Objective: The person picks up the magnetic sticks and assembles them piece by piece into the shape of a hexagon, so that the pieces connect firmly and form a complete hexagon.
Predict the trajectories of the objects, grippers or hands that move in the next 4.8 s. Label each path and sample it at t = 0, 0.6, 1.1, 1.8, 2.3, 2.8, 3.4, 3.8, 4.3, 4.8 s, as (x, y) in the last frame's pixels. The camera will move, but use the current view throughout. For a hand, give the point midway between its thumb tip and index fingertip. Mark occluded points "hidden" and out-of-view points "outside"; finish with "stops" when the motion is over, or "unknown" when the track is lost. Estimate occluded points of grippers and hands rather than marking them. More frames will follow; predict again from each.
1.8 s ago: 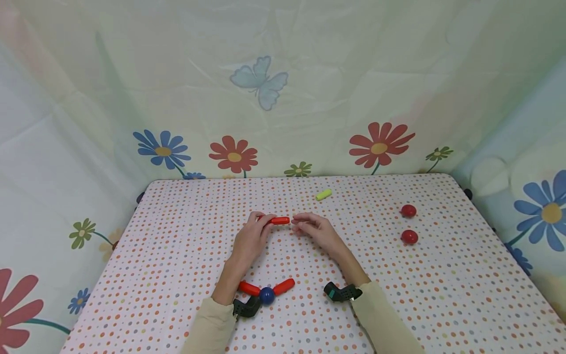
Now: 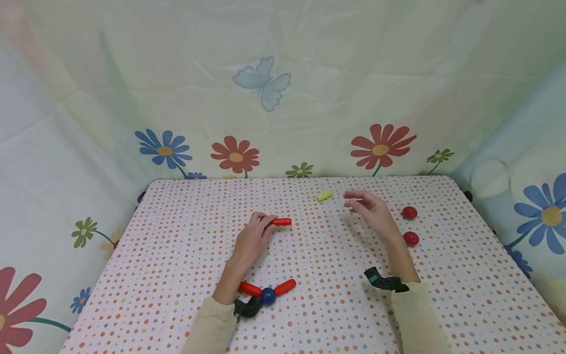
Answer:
red magnetic ball: (411, 239) (411, 239) (411, 239) (406, 235) (357, 230) (322, 236) (317, 235) (315, 229) (300, 223) (299, 222)
right hand: (361, 198) (386, 216) (424, 228) (411, 238) (367, 230) (332, 235) (326, 235) (325, 227) (310, 223) (310, 221)

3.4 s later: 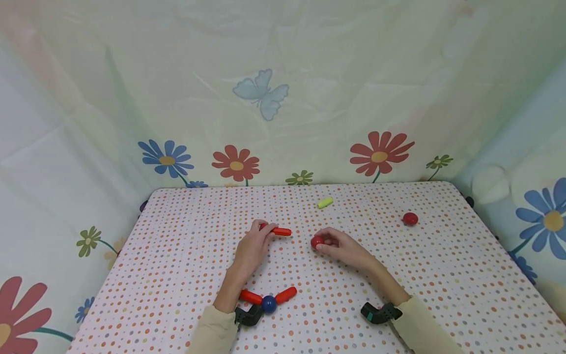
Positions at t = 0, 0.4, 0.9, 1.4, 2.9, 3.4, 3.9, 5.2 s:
chain of magnetic sticks and balls: (281, 231) (280, 230) (279, 229) (279, 229) (273, 229) (272, 229) (270, 229) (266, 230)
red magnetic ball: (317, 242) (315, 235) (300, 230) (299, 229) (287, 230) (283, 230) (282, 230) (279, 229)
left hand: (288, 231) (287, 230) (285, 228) (285, 228) (280, 230) (290, 232) (287, 239) (284, 242)
right hand: (326, 241) (325, 233) (311, 229) (310, 227) (307, 230) (306, 234) (306, 233) (323, 213)

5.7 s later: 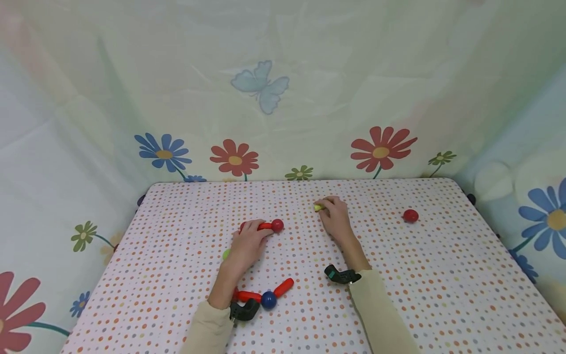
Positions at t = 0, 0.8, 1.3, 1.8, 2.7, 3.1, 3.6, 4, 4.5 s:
yellow-green magnetic stick: (319, 207) (301, 221) (294, 227) (293, 227) (291, 228) (289, 234) stops
left hand: (282, 236) (280, 232) (280, 233) (280, 233) (282, 233) (279, 230) (278, 233) (278, 228) (274, 227)
right hand: (330, 207) (308, 220) (302, 226) (301, 227) (300, 227) (300, 230) (301, 228) (302, 227) (311, 222)

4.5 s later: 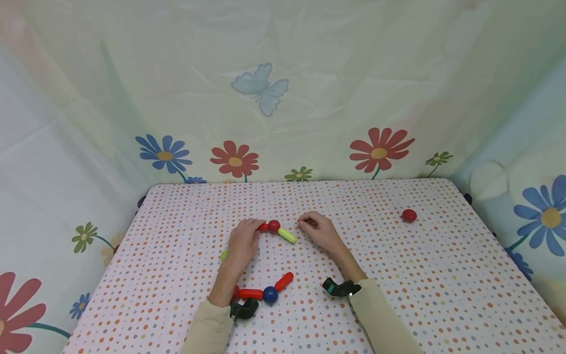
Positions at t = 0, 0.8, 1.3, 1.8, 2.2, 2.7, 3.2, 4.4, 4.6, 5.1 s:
yellow-green magnetic stick: (287, 236) (282, 230) (280, 227) (280, 227) (280, 227) (281, 227) stops
red magnetic ball: (409, 215) (409, 215) (409, 215) (409, 215) (411, 216) (410, 215) (395, 209) (297, 234) stops
right hand: (310, 222) (353, 211) (409, 204) (418, 210) (421, 211) (421, 211) (404, 205) (307, 233) stops

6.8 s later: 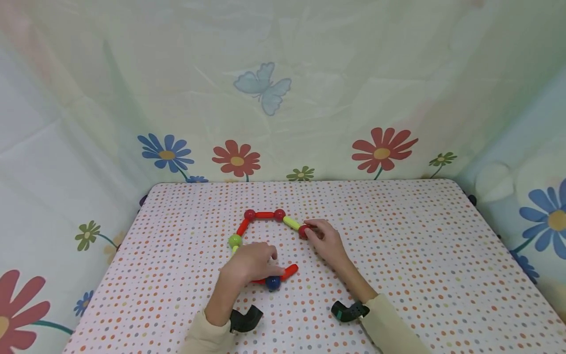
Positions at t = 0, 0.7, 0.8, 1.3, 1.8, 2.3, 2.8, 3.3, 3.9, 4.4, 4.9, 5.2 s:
left hand: (289, 267) (299, 267) (301, 262) (306, 255) (269, 226) (264, 228) (271, 233) (270, 231) (262, 230) (267, 227) stops
right hand: (317, 226) (316, 226) (316, 226) (320, 223) (313, 230) (307, 236) (308, 234) (307, 235) (308, 237) (306, 238) (308, 234) (312, 230)

